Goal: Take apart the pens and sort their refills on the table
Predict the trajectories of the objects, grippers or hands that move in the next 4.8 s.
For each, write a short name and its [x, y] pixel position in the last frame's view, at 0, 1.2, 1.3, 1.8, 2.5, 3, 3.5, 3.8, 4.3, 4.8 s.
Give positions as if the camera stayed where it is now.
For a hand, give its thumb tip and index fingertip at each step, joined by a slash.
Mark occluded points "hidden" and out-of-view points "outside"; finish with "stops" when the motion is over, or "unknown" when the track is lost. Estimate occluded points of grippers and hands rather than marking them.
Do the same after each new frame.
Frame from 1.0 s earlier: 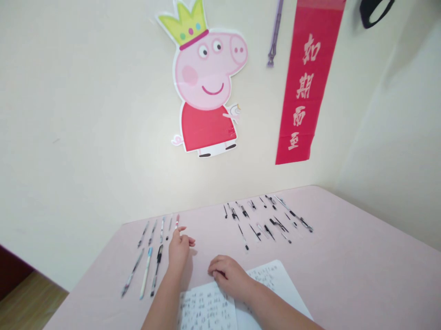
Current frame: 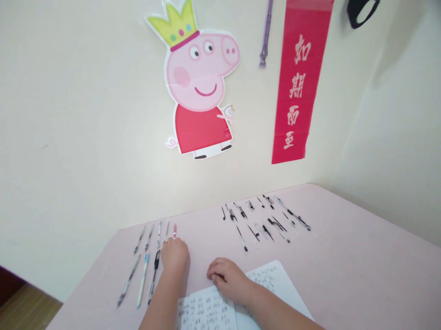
white and pink pen (barrel): [174, 233] [219, 247] [218, 250] [216, 256] stops
pink pen cap section: [175, 228] [224, 237] [225, 241] [223, 248] stops
left hand: [182, 244]/[179, 247] [217, 261]/[214, 254] [217, 262]/[214, 254] [218, 260]/[217, 260] [216, 258]/[220, 261] stops
right hand: [216, 278]/[205, 281] [226, 244]/[226, 241] [228, 243]/[227, 242] [229, 241]/[225, 245] [229, 241]/[223, 243] [228, 241]/[225, 243] [228, 242]/[225, 241] stops

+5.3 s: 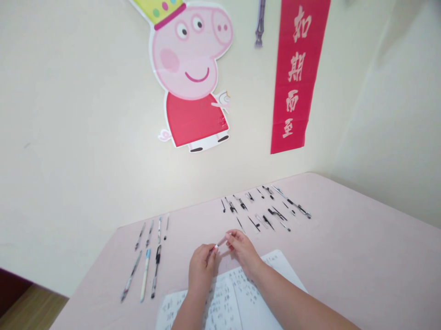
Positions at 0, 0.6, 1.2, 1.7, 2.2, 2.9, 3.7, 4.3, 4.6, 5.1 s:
pink pen cap section: [223, 240] [222, 239] [222, 239] [223, 240] [223, 240] [231, 234] [231, 235] [225, 240] [224, 241] [225, 244]
black ink refill: hidden hidden hidden hidden hidden [220, 242] [213, 235] stops
right hand: [227, 235]/[227, 236] [228, 233]/[226, 232] [228, 233]/[226, 234] [228, 234]/[228, 239] [227, 234]/[227, 237] [237, 226]/[234, 231] [235, 228]/[231, 235] [224, 238]/[221, 239] [224, 238]/[221, 238] [222, 242]/[223, 242]

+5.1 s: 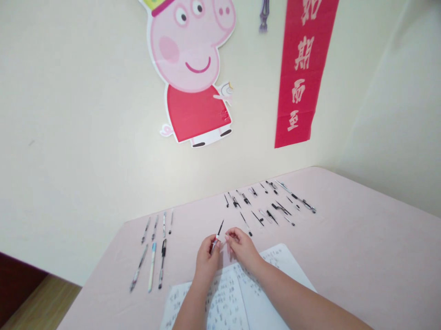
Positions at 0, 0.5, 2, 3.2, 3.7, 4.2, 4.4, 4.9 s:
white and pink pen (barrel): [215, 241] [215, 241] [212, 239] [216, 245] [221, 246] [221, 246] [220, 238] [226, 231]
pink pen cap section: [229, 238] [227, 240] [236, 226] stops
black ink refill: [220, 229] [221, 230] [239, 223] [220, 243] [224, 243] [223, 240] [222, 237] [228, 230]
right hand: [226, 236]/[227, 237] [229, 239]/[223, 235] [239, 228]/[238, 217] [226, 252]/[217, 238] [230, 250]/[225, 247] [223, 256]/[221, 246] [223, 258]/[219, 247] [227, 245]/[224, 235]

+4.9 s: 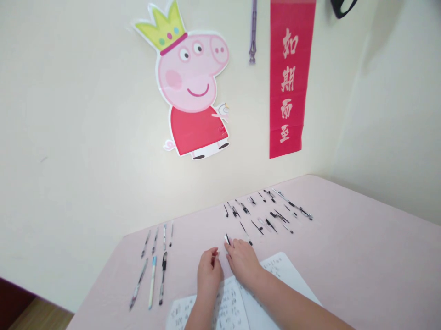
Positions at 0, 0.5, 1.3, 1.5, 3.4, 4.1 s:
white and pink pen (barrel): [227, 240] [230, 233] [229, 232] [232, 235] stops
black ink refill: [228, 239] [231, 231] stops
left hand: [215, 258]/[217, 250] [215, 258]/[217, 250] [216, 257]/[218, 250] [216, 258]/[219, 251] [182, 247]/[177, 241] [177, 247]/[178, 248]
right hand: [228, 255]/[224, 245] [233, 243]/[229, 237] [231, 245]/[229, 235] [227, 259]/[224, 253] [226, 273]/[222, 274] [226, 273]/[222, 275]

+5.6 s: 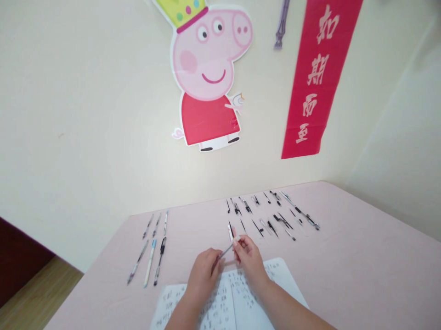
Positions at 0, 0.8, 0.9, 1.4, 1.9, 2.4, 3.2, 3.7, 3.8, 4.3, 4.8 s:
slim clear pen: [226, 251] [220, 257] [220, 257] [220, 258] [220, 258] [209, 252] [201, 252] [206, 245] stops
small black pen end cap: hidden hidden hidden hidden hidden hidden [220, 261] [228, 250] stops
left hand: [221, 260]/[225, 256] [220, 258]/[224, 255] [221, 259]/[225, 257] [220, 260]/[225, 258] [220, 258]/[225, 256] [210, 251]/[213, 244] [194, 241]/[199, 242] [207, 245]/[207, 241] stops
right hand: [234, 241]/[235, 245] [224, 252]/[225, 253] [223, 253]/[224, 253] [223, 253]/[225, 255] [223, 254]/[226, 254] [227, 250]/[226, 248] [224, 258]/[223, 266] [231, 243]/[230, 258] [231, 243]/[231, 258] stops

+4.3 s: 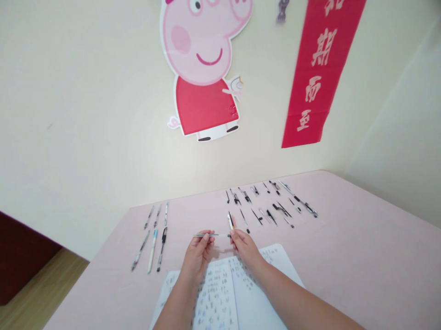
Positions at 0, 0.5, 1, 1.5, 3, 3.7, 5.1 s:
right hand: [231, 230]/[231, 244] [230, 231]/[232, 244] [229, 233]/[230, 242] [225, 239]/[227, 240] [225, 238]/[227, 245] [226, 239]/[226, 243] [227, 235]/[227, 246]

